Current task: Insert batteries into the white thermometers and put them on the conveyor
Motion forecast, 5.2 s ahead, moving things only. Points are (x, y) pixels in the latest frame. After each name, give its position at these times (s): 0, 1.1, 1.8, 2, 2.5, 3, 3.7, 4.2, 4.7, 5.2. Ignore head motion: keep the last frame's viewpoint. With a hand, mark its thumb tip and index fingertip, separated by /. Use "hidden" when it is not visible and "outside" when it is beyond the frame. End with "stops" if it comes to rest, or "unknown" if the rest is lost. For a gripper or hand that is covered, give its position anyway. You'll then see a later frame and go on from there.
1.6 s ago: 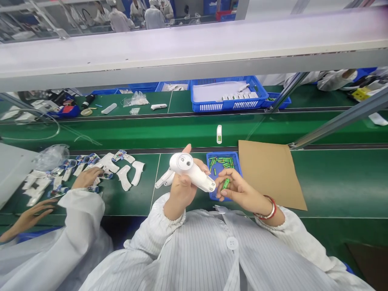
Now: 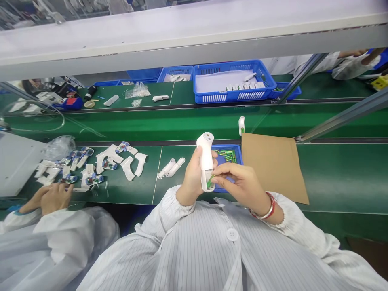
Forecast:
white thermometer: (207, 161) (204, 160) (198, 159) (200, 158) (200, 154) (195, 154) (203, 155) (207, 154) (190, 144) (195, 111)
green battery: (210, 182) hidden (200, 171) (201, 172) (204, 171) (202, 174) (205, 175) (207, 176) hidden hidden
green battery: hidden hidden hidden hidden (214, 167) (206, 172) (208, 173) (211, 175) hidden hidden
left hand: (199, 146)/(215, 156) (199, 148)/(209, 156) (193, 147)/(202, 150) (194, 146)/(202, 149) (192, 145)/(204, 151) (188, 146)/(200, 152) (195, 147)/(208, 155) (201, 147)/(214, 152) (193, 153)/(188, 150) (196, 123)/(191, 122)
right hand: (213, 179)/(212, 177) (210, 178)/(202, 177) (228, 161)/(228, 163) (220, 164)/(223, 166) (218, 174)/(220, 173) (213, 180)/(203, 173) (205, 180)/(215, 177) (213, 164)/(223, 169) (229, 174)/(229, 176) (217, 163)/(217, 162)

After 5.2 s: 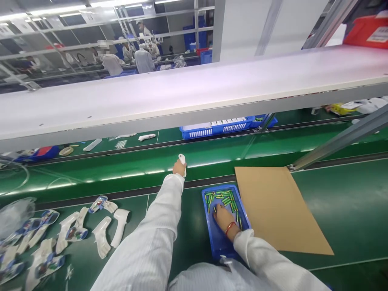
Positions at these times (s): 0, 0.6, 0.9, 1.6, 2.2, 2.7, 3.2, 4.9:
white thermometer: (182, 163) (194, 174) stops
white thermometer: (167, 224) (167, 224) (170, 223) (198, 225) (182, 242) (197, 245) (197, 252) (190, 275)
green battery: hidden hidden hidden (222, 257) (230, 243) (209, 263) hidden (200, 260)
left hand: (186, 163)/(181, 162) (169, 199)/(168, 199) (174, 224)/(173, 217) (198, 233)/(205, 219) (165, 225)/(184, 222) (182, 223)/(206, 232) (184, 223)/(206, 235) (176, 223)/(195, 230)
right hand: (216, 211)/(216, 208) (221, 218)/(218, 211) (220, 219)/(217, 214) (209, 242)/(210, 241) (228, 252)/(222, 232) (208, 274)/(209, 261) (210, 284)/(200, 272) (210, 273)/(202, 270)

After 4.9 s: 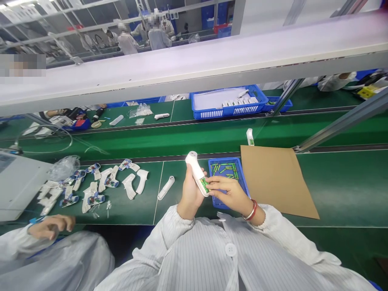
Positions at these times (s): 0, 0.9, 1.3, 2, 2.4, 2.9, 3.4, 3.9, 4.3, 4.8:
white thermometer: (198, 173) (204, 170) (187, 143) (202, 134) stops
white thermometer: (166, 188) (166, 188) (167, 184) (169, 180) (170, 177) (189, 170) (197, 164) (202, 166) (199, 167) (198, 165)
green battery: hidden hidden hidden hidden hidden (220, 181) (216, 177) (207, 179) (202, 180) (201, 179)
left hand: (188, 163)/(201, 169) (197, 164)/(206, 170) (190, 149)/(186, 146) (192, 143)/(186, 143) (172, 185)/(168, 181) (192, 167)/(193, 165) (200, 164)/(199, 158) (203, 164)/(206, 160) (198, 163)/(200, 161) (196, 163)/(198, 161)
right hand: (209, 191)/(204, 188) (209, 183)/(210, 183) (224, 190)/(222, 192) unknown

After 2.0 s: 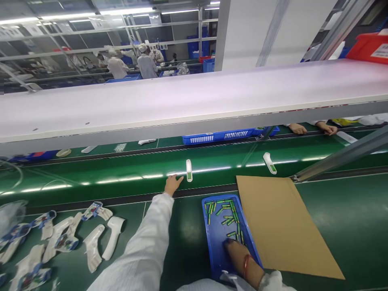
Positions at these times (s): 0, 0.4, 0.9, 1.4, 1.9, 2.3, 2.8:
white thermometer: (149, 250) (150, 245) (175, 280) outside outside outside outside
green battery: hidden hidden (221, 246) (219, 268) (204, 262) (197, 259) (196, 262)
left hand: (182, 178)/(176, 176) (156, 243)/(152, 235) (183, 230)/(184, 222) (194, 243)/(192, 225) (198, 243)/(201, 230) (190, 231)/(193, 223) (188, 234)/(190, 224)

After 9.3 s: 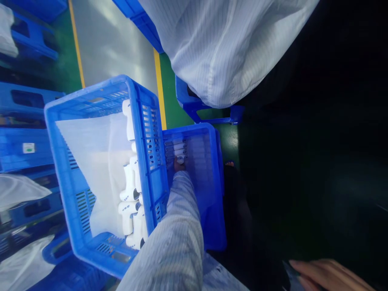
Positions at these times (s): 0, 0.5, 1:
pair of white thermometers: hidden (178, 158) (201, 189)

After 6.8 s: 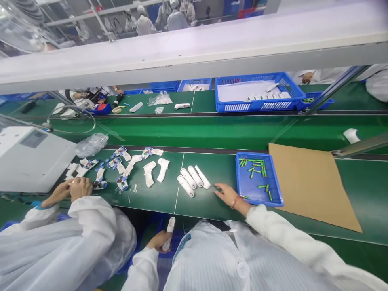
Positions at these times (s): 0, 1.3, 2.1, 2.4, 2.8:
white thermometer: hidden (251, 184) (283, 197) (273, 200) (264, 183)
green battery: hidden (257, 171) (311, 185) (297, 183) (280, 198)
right hand: (216, 192)/(215, 187) (256, 175)/(252, 174) (320, 178)/(304, 175) (306, 175)/(293, 172) (281, 192)/(279, 187)

